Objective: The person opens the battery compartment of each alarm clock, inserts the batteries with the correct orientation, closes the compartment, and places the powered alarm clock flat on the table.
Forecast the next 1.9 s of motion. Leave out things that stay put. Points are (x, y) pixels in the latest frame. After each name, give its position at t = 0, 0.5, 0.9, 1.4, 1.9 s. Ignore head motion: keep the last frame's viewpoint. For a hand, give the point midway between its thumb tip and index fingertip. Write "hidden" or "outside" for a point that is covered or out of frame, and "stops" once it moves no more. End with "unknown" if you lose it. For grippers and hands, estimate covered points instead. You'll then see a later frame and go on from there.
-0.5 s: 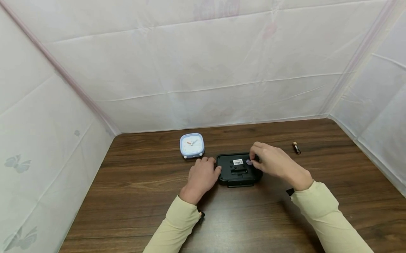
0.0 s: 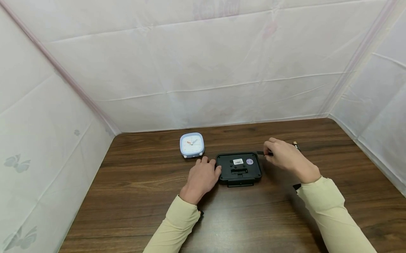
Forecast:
right hand: (262, 157) (265, 161) (265, 162) (264, 161) (275, 148)

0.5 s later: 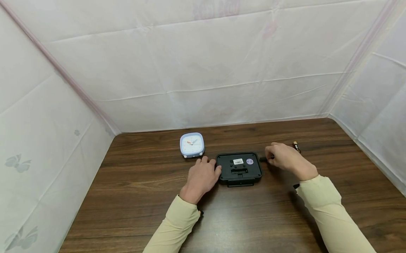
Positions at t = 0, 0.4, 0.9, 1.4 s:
right hand: (265, 161) (265, 162) (264, 160) (275, 147)

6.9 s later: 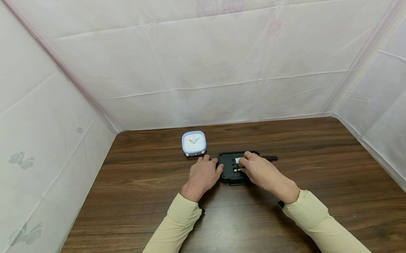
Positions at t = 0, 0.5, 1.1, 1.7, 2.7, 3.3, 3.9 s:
right hand: (237, 170) (248, 164) (248, 167) (248, 167) (248, 167) (254, 160) (264, 154)

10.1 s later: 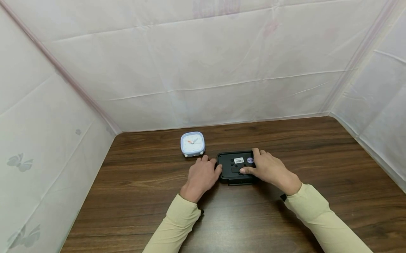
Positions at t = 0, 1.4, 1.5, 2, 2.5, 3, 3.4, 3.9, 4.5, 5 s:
left hand: (213, 165) (213, 165) (213, 165) (213, 164) (213, 162) (215, 162) (213, 161) (215, 160) (219, 156) (222, 154)
right hand: (243, 162) (247, 155) (249, 154) (251, 154) (251, 153) (245, 154) (245, 154) (238, 155) (240, 152) (238, 149)

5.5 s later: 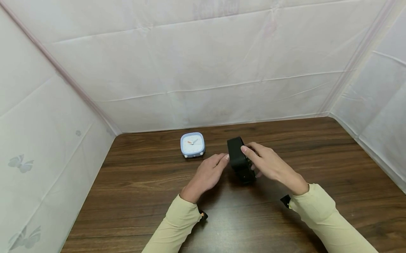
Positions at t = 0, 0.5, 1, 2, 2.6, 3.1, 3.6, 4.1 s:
left hand: (225, 156) (229, 158) (226, 164) (221, 169) (220, 170) (218, 168) stops
right hand: (237, 150) (240, 149) (242, 143) (245, 141) (252, 146) (259, 152) (262, 157) (263, 159)

